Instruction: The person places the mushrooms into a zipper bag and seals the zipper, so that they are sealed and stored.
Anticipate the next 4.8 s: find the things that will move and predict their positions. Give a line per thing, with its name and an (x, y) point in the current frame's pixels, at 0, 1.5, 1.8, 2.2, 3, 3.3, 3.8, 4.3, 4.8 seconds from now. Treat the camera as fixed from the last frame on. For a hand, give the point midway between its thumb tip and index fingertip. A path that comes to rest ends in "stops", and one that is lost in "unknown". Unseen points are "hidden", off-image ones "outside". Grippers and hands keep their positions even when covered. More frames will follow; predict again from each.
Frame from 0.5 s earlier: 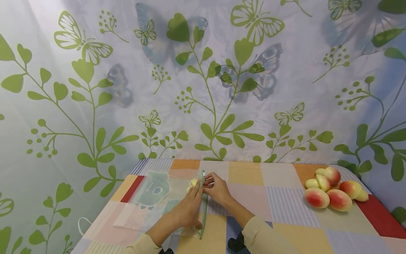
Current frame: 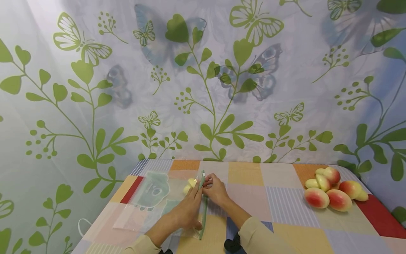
right hand: (205, 186) (225, 182) (232, 181) (238, 181) (259, 179) (267, 178) (288, 172) (318, 168) (349, 169)

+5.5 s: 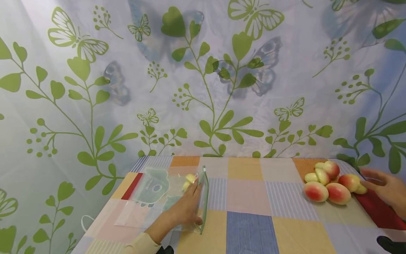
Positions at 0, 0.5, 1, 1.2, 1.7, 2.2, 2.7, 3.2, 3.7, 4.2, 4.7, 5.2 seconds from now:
yellow toy mushroom with red-tipped cap: (352, 183) (352, 183) (351, 183) (354, 184) (357, 181) (355, 169) (341, 166) (325, 165) (309, 165) (292, 167) (278, 170) (268, 171)
right hand: (369, 175) (367, 185) (363, 184) (364, 185) (367, 182) (365, 171) (352, 167) (333, 167) (315, 166) (297, 168) (284, 171) (273, 172)

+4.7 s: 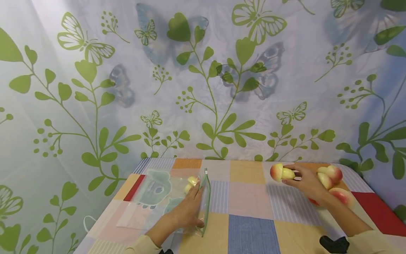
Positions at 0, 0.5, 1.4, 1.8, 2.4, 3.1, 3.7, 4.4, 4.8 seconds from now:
yellow toy mushroom with red-tipped cap: (281, 173) (271, 173) (249, 176) (241, 179) (231, 182) (212, 186) (207, 187) (202, 185) (200, 183)
right hand: (286, 174) (276, 175) (254, 178) (246, 181) (236, 184) (216, 188) (210, 188) (209, 187) (208, 185)

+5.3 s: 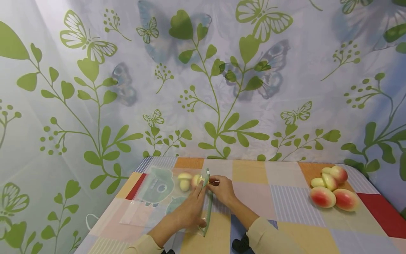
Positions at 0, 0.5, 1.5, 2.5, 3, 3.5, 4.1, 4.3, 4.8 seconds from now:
right hand: (210, 183) (209, 182) (205, 187) (226, 185) (236, 184) (247, 183) (269, 180) (278, 178) (311, 172)

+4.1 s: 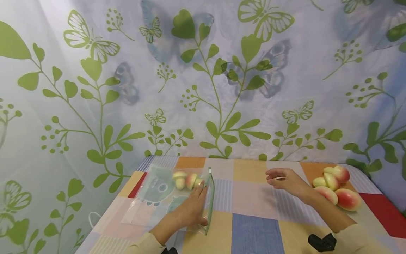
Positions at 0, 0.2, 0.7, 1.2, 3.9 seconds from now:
pale toy mushroom with red oval cap: (348, 200) (348, 200) (348, 200) (348, 200) (354, 185)
right hand: (270, 179) (279, 178) (312, 171) (335, 173) (364, 186)

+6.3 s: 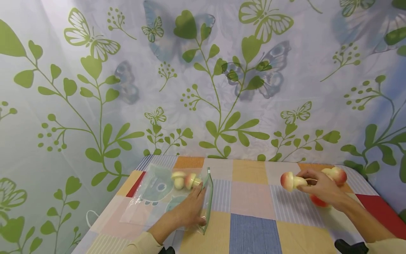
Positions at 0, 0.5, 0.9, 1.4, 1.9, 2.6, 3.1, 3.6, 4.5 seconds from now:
pale toy mushroom with red oval cap: (292, 181) (278, 181) (271, 181) (259, 182) (247, 182) (230, 184) (220, 185) (212, 186) (208, 184)
right hand: (300, 183) (286, 184) (278, 184) (266, 185) (254, 186) (237, 187) (226, 187) (216, 187) (213, 183)

